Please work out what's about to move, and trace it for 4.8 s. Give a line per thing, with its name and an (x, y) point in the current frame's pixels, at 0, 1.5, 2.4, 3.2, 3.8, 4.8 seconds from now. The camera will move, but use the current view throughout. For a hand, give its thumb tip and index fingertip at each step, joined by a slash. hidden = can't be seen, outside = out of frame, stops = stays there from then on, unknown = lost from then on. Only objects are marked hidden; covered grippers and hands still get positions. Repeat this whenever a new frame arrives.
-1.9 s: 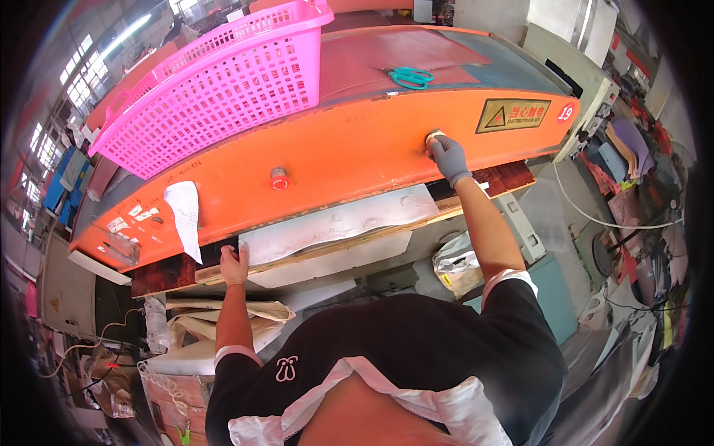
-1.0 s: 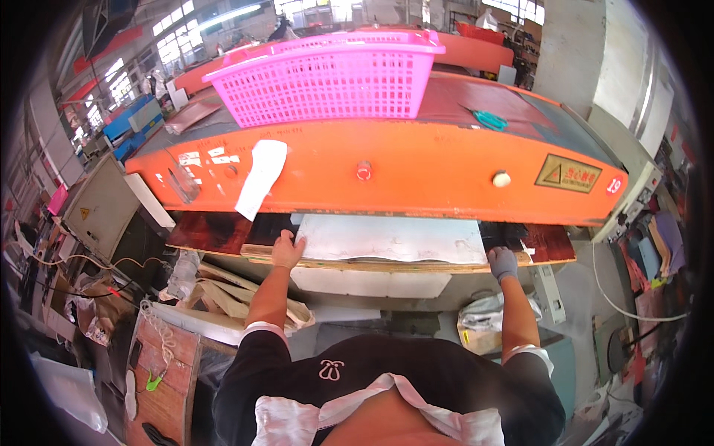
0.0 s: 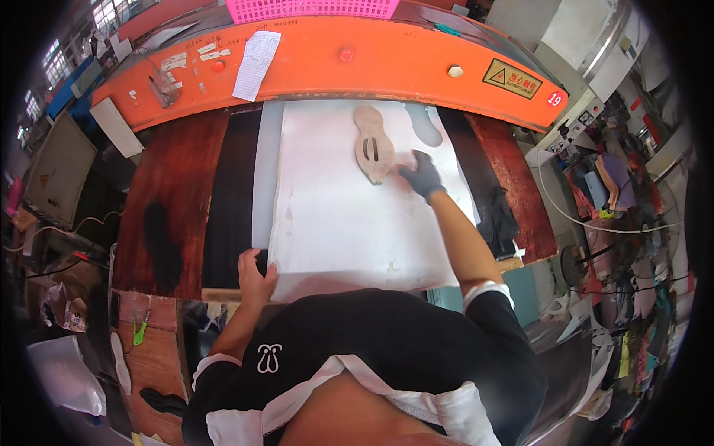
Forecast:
sole-shaped cutting die: (373, 145) (449, 159) (530, 225) (556, 227) (491, 190) (488, 190)
white sheet with cut-out holes: (359, 201) (375, 225) (389, 256) (368, 239) (381, 231) (375, 227)
sliding wooden press table with white cutting pad: (346, 203) (364, 213) stops
left hand: (272, 264)/(256, 250) (317, 227)/(306, 208) (300, 226)/(297, 207) (280, 211)/(277, 203) (251, 111)/(268, 109) (281, 176)/(276, 175)
right hand: (397, 167)/(413, 153) (473, 153)/(446, 147) (553, 231)/(535, 214) (572, 233)/(562, 220) (491, 182)/(490, 183) (468, 223)/(468, 218)

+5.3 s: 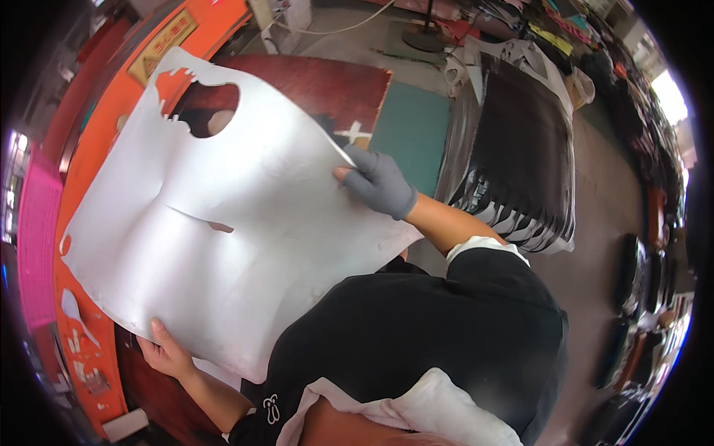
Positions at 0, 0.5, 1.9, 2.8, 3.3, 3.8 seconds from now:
white sheet with cut-out holes: (218, 223) (464, 108) (630, 264) (621, 225) (612, 124) (549, 34)
left hand: (151, 324)/(142, 310) (355, 37)/(352, 28) (633, 192)/(632, 191) (588, 206)/(586, 207) (577, 123)/(575, 124) (529, 44)/(518, 44)
right hand: (339, 175)/(339, 169) (531, 145)/(530, 141) (642, 347)/(641, 351) (651, 231)/(652, 229) (633, 111)/(635, 106) (576, 25)/(577, 22)

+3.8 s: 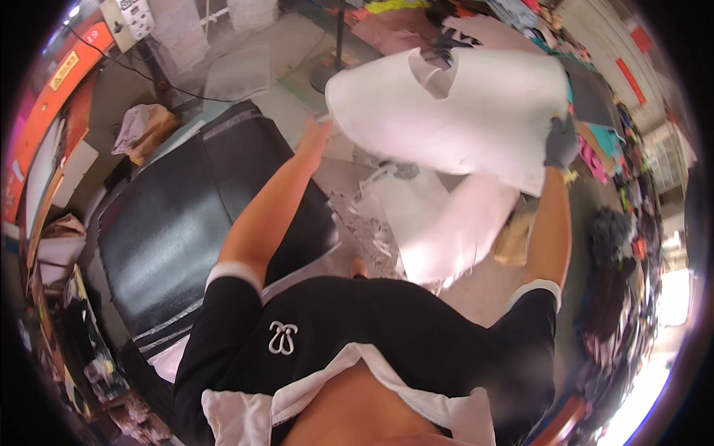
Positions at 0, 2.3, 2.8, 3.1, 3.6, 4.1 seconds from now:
left hand: (328, 121)/(320, 118) outside (110, 391)/(111, 394) (82, 312)/(85, 310) (63, 275)/(65, 275) (45, 168)/(46, 159)
right hand: (553, 117)/(564, 114) (113, 364)/(116, 364) (109, 306)/(112, 307) (80, 240)/(84, 243) (54, 173)/(57, 169) (67, 147)/(69, 140)

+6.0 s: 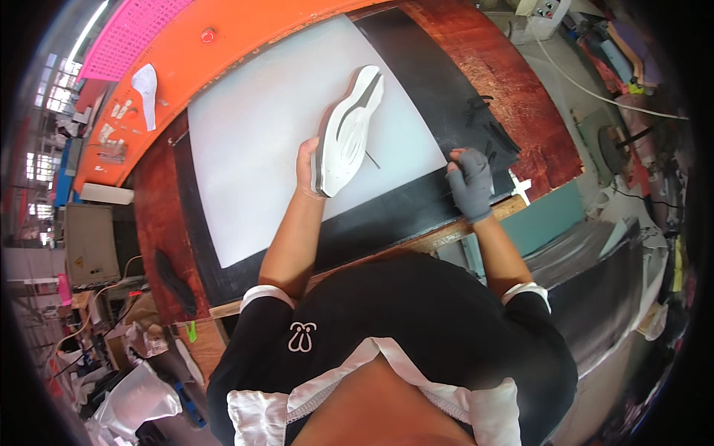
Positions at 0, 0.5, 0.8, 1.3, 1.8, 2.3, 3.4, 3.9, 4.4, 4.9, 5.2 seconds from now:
sole-shaped cutting die: (347, 130) (289, 147) (291, 142) (286, 149) (285, 143) (263, 149) (329, 120) (325, 134) stops
short curved black strip: (373, 159) (373, 159) (359, 156) hidden hidden hidden hidden hidden hidden hidden hidden
pair of thin black strips: hidden hidden hidden hidden hidden hidden (271, 170) (271, 170) (275, 193) (276, 214) (317, 204)
left hand: (317, 134)/(342, 114) (301, 180)/(290, 150) (300, 182)/(286, 154) (278, 173)/(272, 170) (293, 188)/(266, 161) (252, 158)/(263, 142) (348, 159)/(322, 131) (307, 150)/(293, 129) (276, 175)/(276, 165) (266, 198)/(264, 182) (316, 199)/(308, 178)
right hand: (455, 166)/(457, 158) (394, 184)/(400, 167) (366, 166)/(371, 155) (484, 136)/(493, 131) (440, 181)/(442, 170) (415, 194)/(416, 181) (413, 195)/(414, 182) (350, 199)/(355, 155) (360, 191)/(363, 159) (382, 209)/(383, 191) (354, 218)/(354, 203)

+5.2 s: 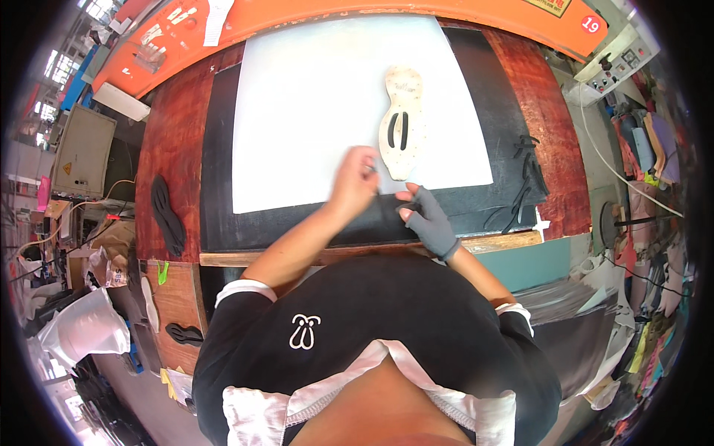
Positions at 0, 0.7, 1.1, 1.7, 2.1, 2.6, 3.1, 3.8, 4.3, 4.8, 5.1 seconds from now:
sole-shaped cutting die: (402, 123) (402, 123) (408, 118) (422, 90) (383, 89) (376, 90) stops
left hand: (372, 179)/(373, 158) (346, 196)/(344, 176) (322, 189)/(309, 166) (330, 189)/(320, 170) (327, 191)/(316, 172) (318, 209)/(314, 191) (294, 241)/(290, 241) (285, 210)/(279, 218) (282, 194)/(279, 200) stops
right hand: (406, 210)/(406, 195) (466, 136)/(486, 117) (385, 126)/(416, 109) (390, 79)/(406, 71) (340, 88)/(365, 76) (417, 183)/(425, 168) (420, 217)/(423, 218) (499, 95)/(488, 94) (506, 115)/(500, 113) (507, 92)/(498, 94) (498, 81)/(492, 82)

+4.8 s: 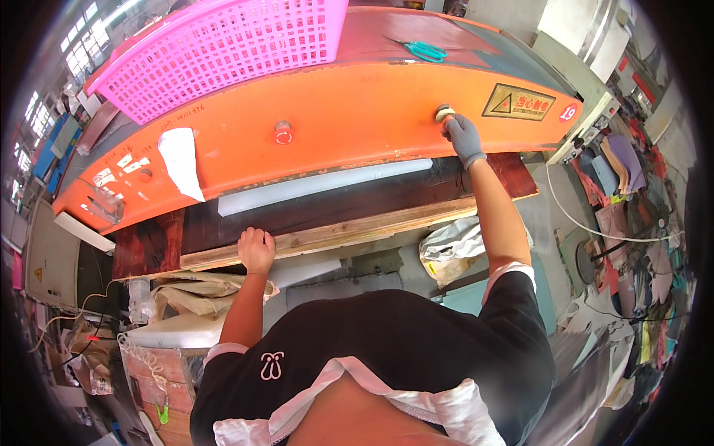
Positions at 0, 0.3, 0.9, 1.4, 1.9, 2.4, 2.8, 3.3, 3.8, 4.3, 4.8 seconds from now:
sole-shaped cutting die: (344, 165) (344, 165) (344, 165) (344, 165) (344, 165) (344, 165) (344, 165) (344, 165) (369, 194) (394, 218) (387, 253)
sliding wooden press table with white cutting pad: (329, 202) (327, 201) (328, 202) (328, 201) (326, 204) (326, 196) (329, 209) (330, 244) (336, 273) stops
left hand: (267, 232)/(263, 237) (266, 232)/(263, 238) (266, 231)/(263, 236) (267, 231)/(263, 237) (265, 231)/(262, 237) (267, 231)/(263, 236) (273, 265)/(268, 271) (295, 344)/(288, 350) (308, 352)/(304, 343) (300, 351)/(301, 344) (324, 351)/(323, 338)
right hand: (447, 118)/(441, 123) (439, 113)/(435, 118) (440, 127)/(435, 134) (440, 111)/(433, 117) (437, 114)/(430, 119) (393, 211)/(399, 211) (405, 241)/(411, 243) (364, 238)/(380, 214) (329, 234)/(351, 210) (410, 259)/(364, 259) (420, 275)/(388, 269)

